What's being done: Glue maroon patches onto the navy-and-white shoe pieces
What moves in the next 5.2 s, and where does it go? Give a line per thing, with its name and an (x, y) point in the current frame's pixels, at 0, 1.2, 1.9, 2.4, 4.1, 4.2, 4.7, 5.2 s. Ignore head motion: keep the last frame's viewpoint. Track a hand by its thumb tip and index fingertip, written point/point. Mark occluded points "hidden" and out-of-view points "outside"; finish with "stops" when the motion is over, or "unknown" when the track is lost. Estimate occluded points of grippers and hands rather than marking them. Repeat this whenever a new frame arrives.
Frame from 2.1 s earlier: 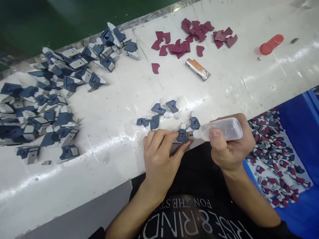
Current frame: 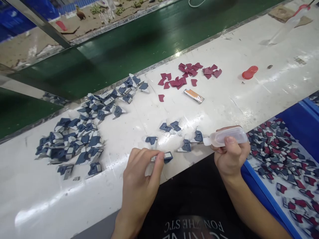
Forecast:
translucent glue bottle: (228, 137) (201, 147) (207, 144) (202, 144) (203, 147) (202, 151) (196, 155) (189, 156)
navy-and-white shoe piece: (166, 157) (178, 151) (179, 151) (178, 150) (179, 143) stops
navy-and-white shoe piece: (151, 140) (151, 140) (151, 140) (151, 140) (156, 156) (160, 158) (169, 154) (168, 155)
left hand: (161, 155)/(164, 157) (181, 154)/(178, 151) (181, 155)/(178, 151) (181, 155)/(178, 151) (159, 159)/(156, 156) (163, 160)/(160, 159) (174, 156)/(167, 157) (173, 158)/(168, 156)
right hand: (223, 135)/(219, 137) (192, 147)/(196, 147) (199, 142)/(204, 147) (195, 141)/(199, 144) (203, 147)/(199, 148) (196, 148)/(195, 150) (186, 154)/(190, 153) (182, 154)/(185, 154)

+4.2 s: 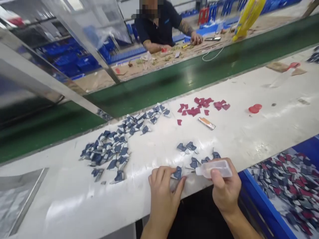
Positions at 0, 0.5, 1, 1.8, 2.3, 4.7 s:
translucent glue bottle: (216, 169) (210, 173) (204, 173) (206, 165) (206, 168) hidden
navy-and-white shoe piece: (177, 173) (185, 171) (185, 172) (186, 171) (186, 170) (172, 160)
left hand: (179, 176)/(177, 174) (189, 175)/(183, 173) (188, 177)/(185, 173) (191, 174)/(185, 173) (189, 174)/(184, 172) unknown
right hand: (211, 166)/(210, 169) (202, 171)/(205, 171) (198, 171)/(201, 171) (200, 162)/(203, 165) (199, 166)/(203, 168) (228, 137)/(223, 138)

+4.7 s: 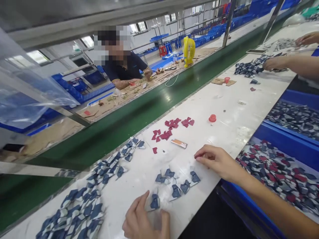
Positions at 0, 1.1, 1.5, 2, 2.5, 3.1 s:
maroon patch: hidden (203, 168) (201, 169) (198, 171) stops
right hand: (196, 156)/(195, 157) (200, 166)/(202, 170) (199, 167)/(205, 176) (195, 171)/(203, 176) (195, 171)/(202, 174) (188, 171)/(202, 171)

